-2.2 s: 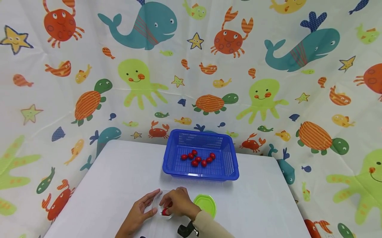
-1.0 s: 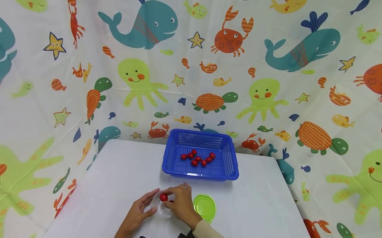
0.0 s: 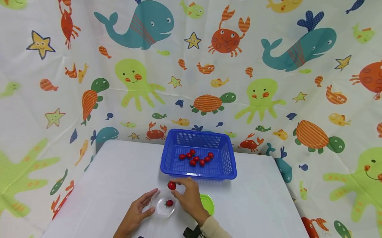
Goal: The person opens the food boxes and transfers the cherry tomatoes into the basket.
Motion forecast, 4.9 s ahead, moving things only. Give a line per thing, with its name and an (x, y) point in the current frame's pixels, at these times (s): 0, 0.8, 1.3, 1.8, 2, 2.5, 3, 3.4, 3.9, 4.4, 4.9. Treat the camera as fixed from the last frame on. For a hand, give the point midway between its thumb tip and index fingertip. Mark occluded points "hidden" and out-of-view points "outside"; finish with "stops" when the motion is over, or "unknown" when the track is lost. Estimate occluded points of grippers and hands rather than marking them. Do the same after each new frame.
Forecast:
red cherry tomato: (171, 186) (180, 167) (183, 158) (184, 152) (183, 154) (184, 157) stops
right hand: (167, 187) (175, 169) (179, 158) (179, 154) (178, 156) (181, 159) (183, 160) (183, 160) (182, 151) (177, 151) (170, 172)

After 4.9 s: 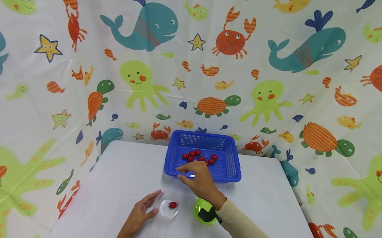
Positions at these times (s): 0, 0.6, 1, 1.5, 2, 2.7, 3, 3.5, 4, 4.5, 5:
cherry tomato with green stem: (173, 205) (173, 205) (173, 205) hidden hidden (161, 212) (161, 212) (161, 213) (164, 209) (168, 199) (173, 191)
right hand: (173, 174) (168, 191) (165, 200) (162, 206) (162, 208) (157, 213) (156, 213) (156, 215) (159, 212) (162, 201) (168, 193)

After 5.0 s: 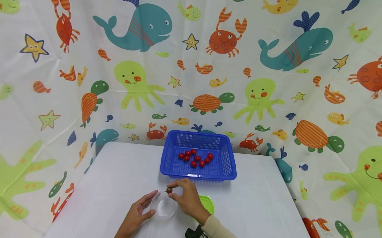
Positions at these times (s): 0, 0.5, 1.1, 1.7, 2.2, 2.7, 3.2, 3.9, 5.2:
cherry tomato with green stem: (169, 190) (177, 176) (188, 162) (196, 154) (201, 147) (202, 145) (202, 149) (202, 155) (204, 157)
right hand: (164, 192) (172, 178) (183, 163) (192, 155) (197, 149) (199, 146) (200, 151) stops

